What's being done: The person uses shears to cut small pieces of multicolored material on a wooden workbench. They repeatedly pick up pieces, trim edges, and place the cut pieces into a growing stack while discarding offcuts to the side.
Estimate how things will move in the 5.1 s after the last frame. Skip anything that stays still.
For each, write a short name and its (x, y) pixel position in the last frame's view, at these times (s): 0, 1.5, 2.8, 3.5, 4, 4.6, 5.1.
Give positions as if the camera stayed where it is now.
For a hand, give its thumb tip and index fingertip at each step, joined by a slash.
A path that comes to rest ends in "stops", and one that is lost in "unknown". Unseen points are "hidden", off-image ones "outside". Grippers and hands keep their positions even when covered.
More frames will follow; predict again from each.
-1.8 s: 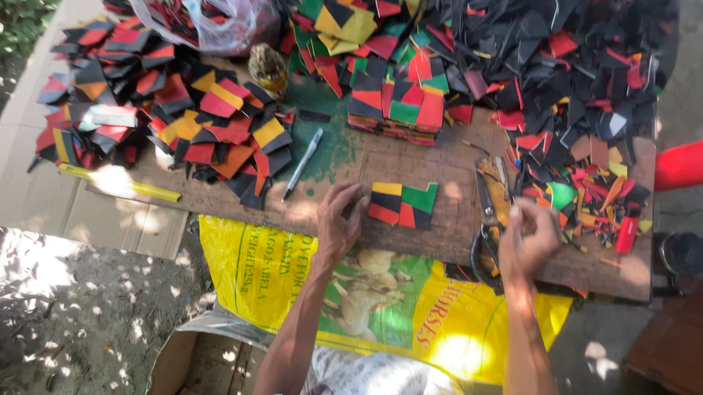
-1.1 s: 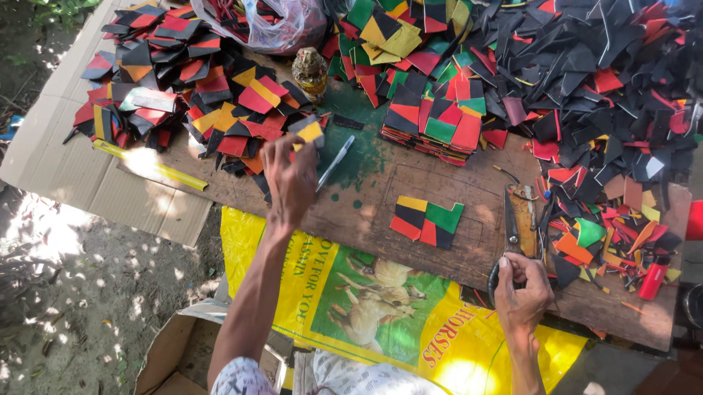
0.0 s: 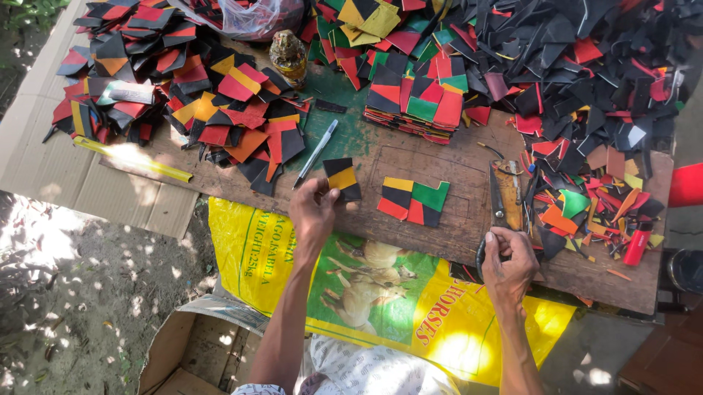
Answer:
black and yellow patch piece: (342, 177) (451, 206) (463, 213) (462, 210) (468, 201) (468, 223) (469, 224)
left hand: (337, 192)/(327, 188) (435, 206)/(437, 193) (446, 212)/(445, 202) (444, 209)/(441, 201) (447, 211)/(437, 191) (457, 234)/(460, 236) (459, 240)/(458, 241)
right hand: (490, 235)/(495, 230) (484, 228)/(483, 216) (476, 210)/(483, 202) (473, 207)/(482, 198) (489, 205)/(504, 188) (482, 216)/(479, 199) (469, 221)/(472, 199)

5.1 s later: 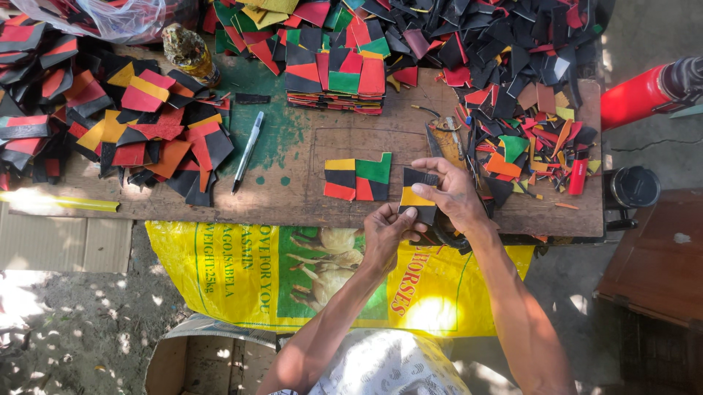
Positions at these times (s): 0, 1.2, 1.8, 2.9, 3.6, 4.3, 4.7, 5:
black-handled shears: (442, 170) (442, 170) (442, 170) (477, 207) (403, 266) (408, 265) stops
black and yellow patch piece: (418, 191) (421, 187) (430, 180) (374, 185) (382, 181) (387, 186) stops
left hand: (413, 208)/(413, 210) (401, 231)/(409, 222) (313, 196)/(300, 176) (383, 193)/(379, 172) (391, 191)/(389, 167) (395, 197)/(392, 172) stops
right hand: (417, 188)/(417, 165) (410, 182)/(413, 186) (435, 180)/(439, 170) (478, 236)/(476, 216) (380, 279)/(391, 271) (386, 264)/(395, 263) (392, 264)/(397, 266) (395, 265)/(400, 271)

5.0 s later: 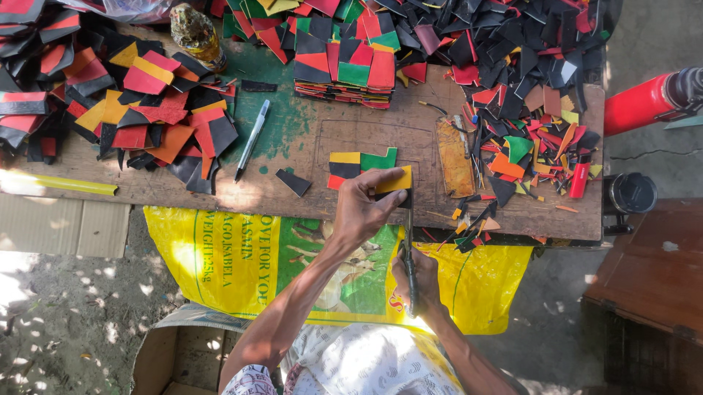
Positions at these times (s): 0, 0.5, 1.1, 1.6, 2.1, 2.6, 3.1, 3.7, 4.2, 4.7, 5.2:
black-handled shears: (409, 257) (408, 255) (417, 241) (482, 194) (477, 185) (484, 183) stops
black and yellow patch piece: (395, 183) (396, 183) (411, 196) (396, 187) (400, 175) (418, 182) (415, 177) (409, 178) stops
left hand: (403, 194)/(401, 170) (404, 196)/(403, 171) (419, 207)/(421, 183) (395, 186)/(391, 167) (392, 186)/(384, 172) (403, 196)/(402, 185) (338, 193)/(332, 178) (335, 197)/(330, 184) (336, 197)/(332, 184) (379, 189)/(384, 171) (381, 191)/(386, 173)
right hand: (394, 261)/(399, 267) (392, 260)/(397, 271) (398, 252)/(400, 261) (461, 208)/(499, 199) (463, 194)/(467, 187) (432, 182)/(438, 171) (419, 197)/(420, 158) (411, 201)/(424, 155) stops

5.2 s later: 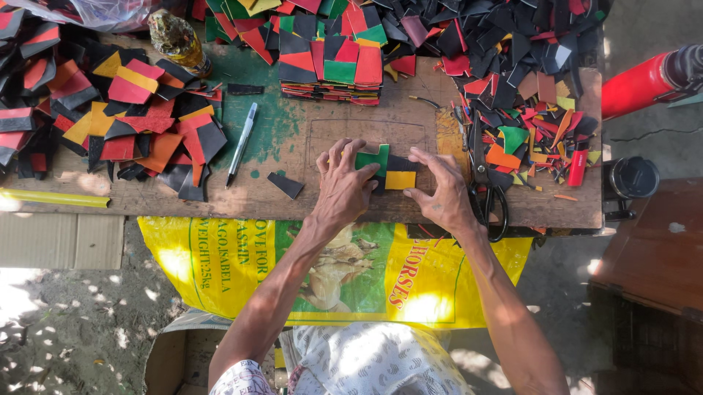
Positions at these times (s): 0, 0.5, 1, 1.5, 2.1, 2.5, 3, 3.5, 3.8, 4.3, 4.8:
black-handled shears: (481, 176) (481, 176) (481, 176) (481, 176) (481, 176) (477, 185) (453, 244) (404, 253) (405, 249) (406, 246) (407, 243)
black and yellow patch piece: (401, 173) (400, 173) (400, 174) (401, 172) (405, 186) (385, 178) (388, 175) (393, 179) (395, 181) stops
left hand: (374, 188)/(378, 169) (374, 189)/(378, 168) (374, 189)/(378, 168) (374, 186)/(378, 164) (405, 193)/(404, 174) (392, 184)/(388, 168) (393, 180)/(391, 163) (398, 185)/(395, 167) (400, 187)/(399, 169) stops
right hand: (406, 195)/(413, 148) (403, 193)/(404, 165) (406, 180)/(410, 151) (420, 178)/(426, 163) (429, 201)/(437, 190) (475, 227)/(495, 201) (423, 267)/(427, 274) (379, 259)/(391, 259) (380, 253)/(394, 256) (389, 253)/(394, 257) (388, 250)/(394, 264)

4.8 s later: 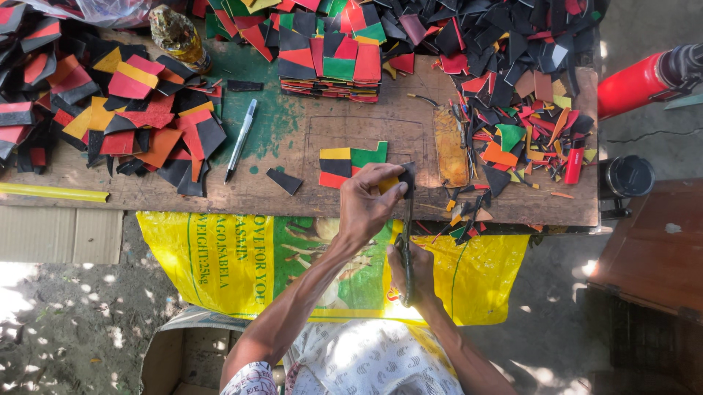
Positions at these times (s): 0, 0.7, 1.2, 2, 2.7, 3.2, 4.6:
black-handled shears: (406, 241) (454, 204) (484, 180) stops
black and yellow patch piece: (398, 182) (389, 178) (384, 162) (404, 173) stops
left hand: (403, 189)/(402, 170) (383, 178)/(385, 163) (371, 165)/(372, 135) (372, 178)/(377, 164) (372, 187)/(377, 169) (373, 188)/(378, 169) (342, 198)/(342, 164)
right hand: (388, 248)/(394, 263) (436, 224)/(463, 228) (481, 191)/(485, 185) (411, 196)/(413, 175) (397, 196)/(408, 160) (403, 196)/(413, 158) (402, 197)/(414, 159)

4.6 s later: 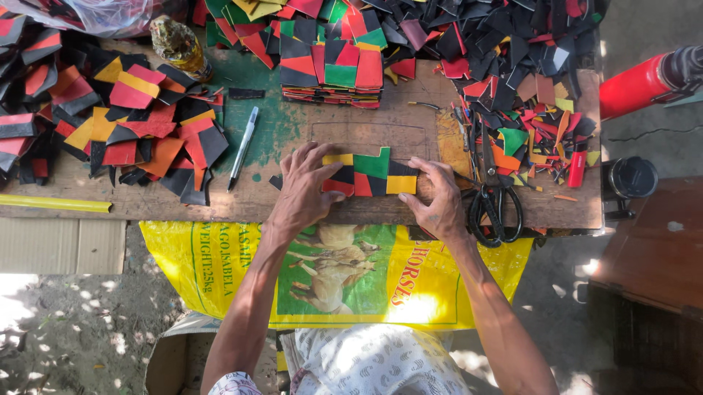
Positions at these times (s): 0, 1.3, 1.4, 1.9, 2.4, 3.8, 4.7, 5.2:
small pale yellow scrap: (523, 177) (521, 180) (519, 174) (557, 103) (565, 93) stops
red scrap piece: hidden hidden hidden hidden hidden (482, 34) (482, 65) (499, 136)
left hand: (342, 200)/(342, 166) (303, 197)/(300, 182) (300, 200)/(296, 186) (259, 177)/(260, 171) (264, 173)/(258, 162) (452, 217)/(460, 203) (451, 220)/(462, 205) (453, 209)/(459, 196)
right hand: (402, 198)/(414, 160) (519, 182)/(521, 170) (528, 166)/(532, 156) (540, 104)/(555, 89) (536, 150)/(538, 144) (496, 36)/(498, 38) (488, 76)/(503, 56) (503, 138)/(503, 133)

